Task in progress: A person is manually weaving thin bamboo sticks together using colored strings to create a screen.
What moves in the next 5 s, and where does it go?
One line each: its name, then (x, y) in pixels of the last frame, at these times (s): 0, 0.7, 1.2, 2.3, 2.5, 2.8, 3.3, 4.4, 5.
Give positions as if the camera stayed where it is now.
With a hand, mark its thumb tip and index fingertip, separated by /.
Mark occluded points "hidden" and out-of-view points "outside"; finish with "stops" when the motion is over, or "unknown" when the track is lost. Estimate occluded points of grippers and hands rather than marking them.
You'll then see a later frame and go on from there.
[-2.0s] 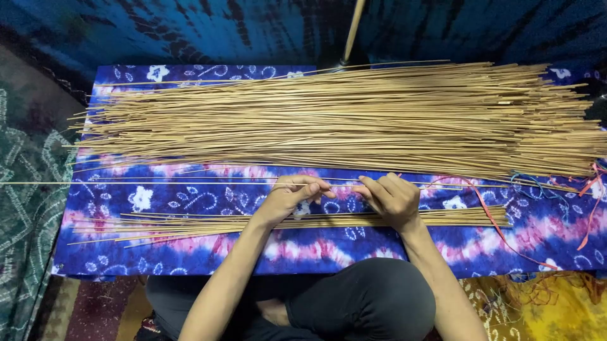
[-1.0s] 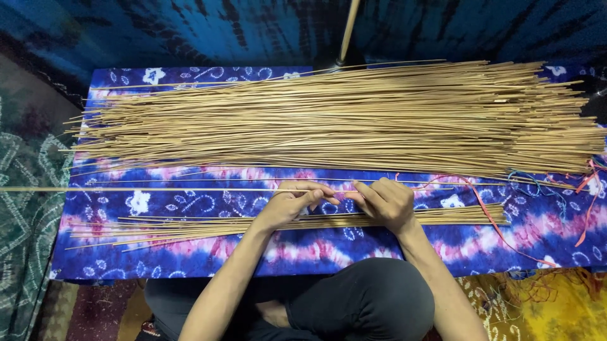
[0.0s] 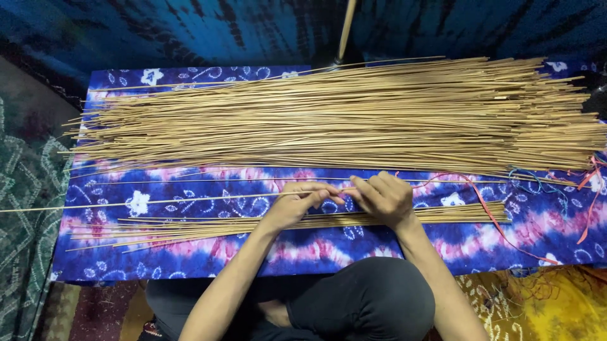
single thin bamboo stick: (180, 200) (181, 203) (183, 196) (184, 198) (183, 195) (183, 194) (183, 118) (198, 191) (196, 194)
left hand: (330, 192)/(339, 192) (329, 191)/(338, 192) (322, 186)/(333, 187) (324, 190)/(336, 191) (321, 190)/(334, 190) (322, 189)/(337, 190) (324, 191)/(337, 185) (328, 181)/(328, 180) (322, 186)/(324, 186)
right hand: (353, 188)/(352, 177) (353, 185)/(350, 177) (353, 182)/(349, 177) (354, 187)/(357, 198) (366, 182)/(372, 198) (347, 191)/(352, 191) (365, 185)/(362, 194) (389, 165)/(372, 185) (358, 180)/(361, 178)

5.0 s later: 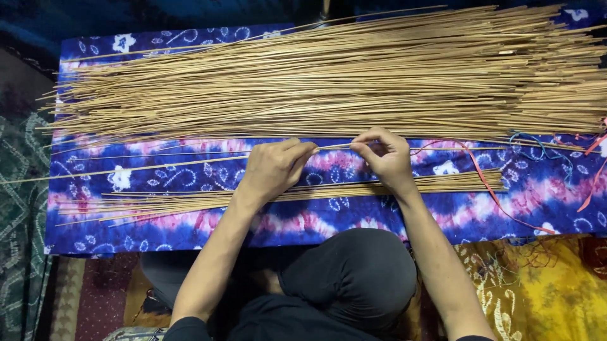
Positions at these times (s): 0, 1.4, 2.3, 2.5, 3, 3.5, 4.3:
single thin bamboo stick: (180, 164) (173, 170) (192, 183) (196, 180) (221, 167) (221, 169) (228, 171)
left hand: (311, 152)/(314, 151) (286, 155)/(290, 151) (297, 163)/(296, 168) (305, 162)/(305, 161) (312, 165)/(303, 165) (313, 166)/(301, 168) (295, 161)/(299, 159)
right hand: (351, 144)/(355, 141) (348, 148)/(342, 143) (330, 156)/(328, 154) (330, 156)/(327, 154) (328, 161)/(322, 157) (326, 160)/(323, 157) (339, 153)/(338, 152)

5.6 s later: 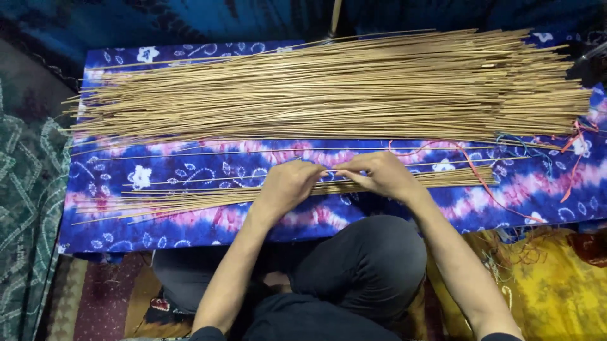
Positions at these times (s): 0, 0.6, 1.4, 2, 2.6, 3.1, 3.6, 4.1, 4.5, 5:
single thin bamboo stick: (318, 170) (335, 167) (357, 147) (347, 154) (353, 154) (375, 152) (391, 162) (406, 172) (419, 162) (421, 163)
left hand: (318, 174)/(322, 170) (304, 173)/(307, 171) (293, 158)/(299, 155) (282, 160)/(285, 157) (277, 158)/(285, 155) (281, 160)/(289, 157) (298, 170)/(304, 167) (299, 170)/(302, 170) (292, 162)/(294, 161) (278, 160)/(280, 158)
right hand: (344, 174)/(338, 173) (347, 171)/(343, 171) (341, 156)/(335, 156) (323, 160)/(321, 161) (322, 161)/(318, 159) (331, 158)/(326, 158) (324, 167)/(318, 168) (320, 173)/(315, 170) (318, 165)/(313, 163) (320, 163)/(313, 161)

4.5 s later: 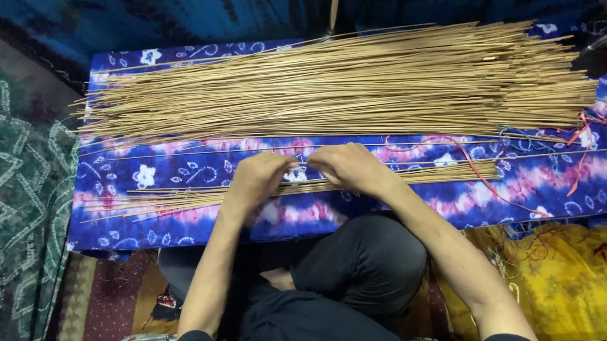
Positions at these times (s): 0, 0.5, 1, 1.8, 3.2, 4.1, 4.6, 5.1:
single thin bamboo stick: (417, 162) (420, 163) (388, 154) (324, 161) (243, 171) (202, 163) (195, 180) (190, 194)
left hand: (291, 163)/(293, 161) (277, 161)/(279, 159) (259, 151)/(279, 152) (276, 158)/(293, 160) (280, 163)/(295, 167) (277, 154)/(292, 159) (299, 162)/(313, 164) (302, 166)/(317, 167)

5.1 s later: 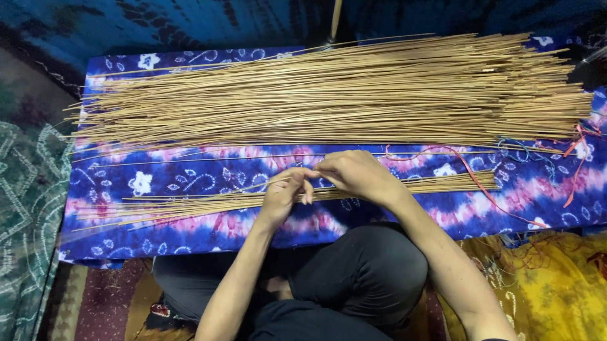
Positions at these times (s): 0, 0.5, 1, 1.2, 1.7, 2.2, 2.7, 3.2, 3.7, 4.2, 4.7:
single thin bamboo stick: (190, 201) (174, 190) (172, 191) (171, 204) (175, 185) (174, 185) (193, 202) (237, 192) (275, 196) hidden hidden
left hand: (301, 171)/(316, 172) (294, 167)/(310, 170) (288, 166)/(305, 169) (304, 171)/(319, 172) (308, 167)/(324, 169) (305, 160)/(325, 159) (314, 187)/(318, 178) (317, 176)/(329, 168) (336, 186)/(337, 182) (352, 191)/(350, 190) (369, 193)/(368, 191)
right hand: (323, 173)/(321, 176) (331, 171)/(324, 174) (339, 166)/(329, 166) (336, 171)/(326, 171) (335, 172)/(340, 181) (335, 168)/(336, 164) (375, 145)/(369, 157) (381, 148)/(391, 137) (364, 182)/(365, 174) (370, 180)/(376, 184) (380, 181)/(390, 188)

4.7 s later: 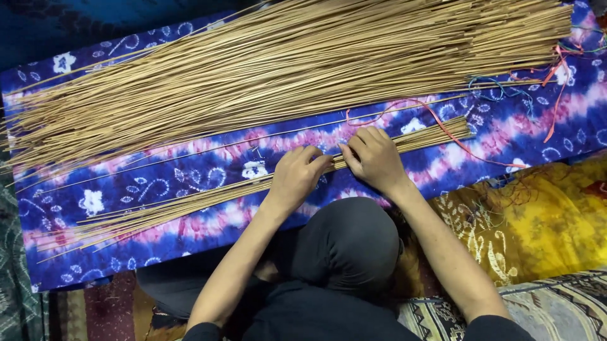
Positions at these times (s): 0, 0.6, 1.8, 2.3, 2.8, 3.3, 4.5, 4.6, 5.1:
small bundle of bamboo sticks: (271, 181) (274, 183) (218, 189) (217, 184) (217, 186) (217, 187) (242, 175) (242, 175) (248, 174)
left hand: (330, 161)/(329, 159) (330, 171)/(325, 161) (275, 176)/(263, 171) (282, 171)/(263, 164) (290, 170)/(276, 166) (292, 167)/(286, 162) (248, 179)/(238, 174) stops
right hand: (340, 145)/(353, 150) (337, 146)/(356, 150) (384, 114)/(392, 125) (431, 94)/(365, 83) (442, 94)/(367, 74) (303, 160)/(324, 155) (311, 159)/(313, 152) (312, 159)/(314, 153) (313, 160)/(316, 156)

